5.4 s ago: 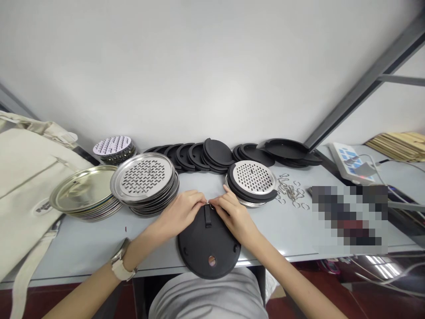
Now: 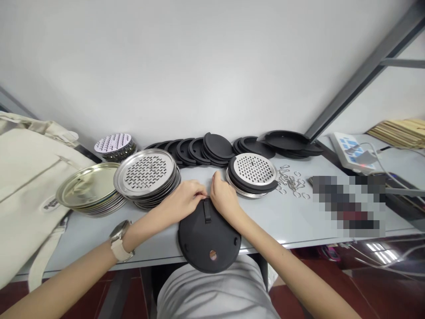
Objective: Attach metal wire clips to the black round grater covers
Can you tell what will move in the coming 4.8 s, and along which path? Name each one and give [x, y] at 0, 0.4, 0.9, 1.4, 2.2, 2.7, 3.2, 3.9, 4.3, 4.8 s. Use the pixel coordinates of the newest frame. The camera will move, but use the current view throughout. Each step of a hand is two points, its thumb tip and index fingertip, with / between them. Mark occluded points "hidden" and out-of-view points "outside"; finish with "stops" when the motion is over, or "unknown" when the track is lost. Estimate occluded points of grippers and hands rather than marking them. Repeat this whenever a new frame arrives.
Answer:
black round grater cover: [209, 234] [210, 226] stops
left hand: [203, 195]/[208, 202] [198, 193]/[203, 195] [198, 191]/[205, 193] [200, 191]/[205, 192] [200, 190]/[205, 195] [200, 192]/[207, 191] [198, 193]/[206, 195] [197, 192]/[204, 196] [197, 192]/[204, 197] [197, 192]/[202, 200]
right hand: [214, 181]/[214, 179] [217, 174]/[211, 170] [205, 169]/[204, 170] [206, 174]/[203, 177] [212, 182]/[210, 174] [213, 179]/[209, 174] [212, 179]/[207, 174] [209, 185]/[207, 175] stops

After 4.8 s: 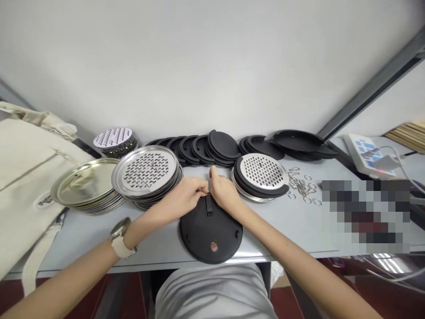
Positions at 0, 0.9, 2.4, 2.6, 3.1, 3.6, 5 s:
metal wire clip: [209, 192] hidden [211, 183] [211, 182] [212, 186] [217, 191] [215, 196]
left hand: [200, 193]/[205, 201] [202, 195]/[204, 204] [207, 195]/[204, 203] [209, 197]/[207, 202] [207, 187]/[212, 182] [209, 189]/[214, 192] [209, 191]/[210, 192]
right hand: [212, 183]/[211, 174] [209, 186]/[210, 174] [209, 170]/[213, 175] [214, 172]/[217, 179] [222, 190]/[219, 184] [216, 195]/[214, 187] [232, 202]/[229, 194]

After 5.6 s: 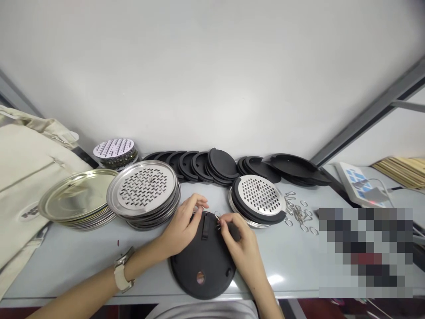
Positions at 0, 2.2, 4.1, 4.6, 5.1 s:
black round grater cover: [203, 255] [206, 243] [202, 245] stops
metal wire clip: [218, 220] [206, 213] [207, 211] stops
left hand: [202, 209]/[208, 207] [197, 216]/[207, 216] [200, 212]/[207, 211] [202, 212]/[205, 216] [201, 212]/[206, 217]
right hand: [224, 220]/[221, 225] [213, 214]/[210, 217] [214, 216]/[212, 218] [214, 217]/[214, 220] [216, 219]/[215, 222]

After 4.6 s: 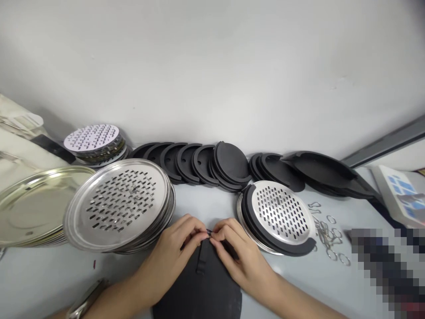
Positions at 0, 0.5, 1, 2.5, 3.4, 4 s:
left hand: [201, 233]/[204, 239] [200, 233]/[205, 243] [199, 242]/[206, 246] [201, 242]/[211, 240] [203, 234]/[205, 243] [200, 230]/[200, 242]
right hand: [217, 242]/[217, 249] [219, 244]/[217, 250] [220, 242]/[217, 249] [219, 238]/[219, 249] [220, 241]/[221, 253] [222, 229]/[220, 238]

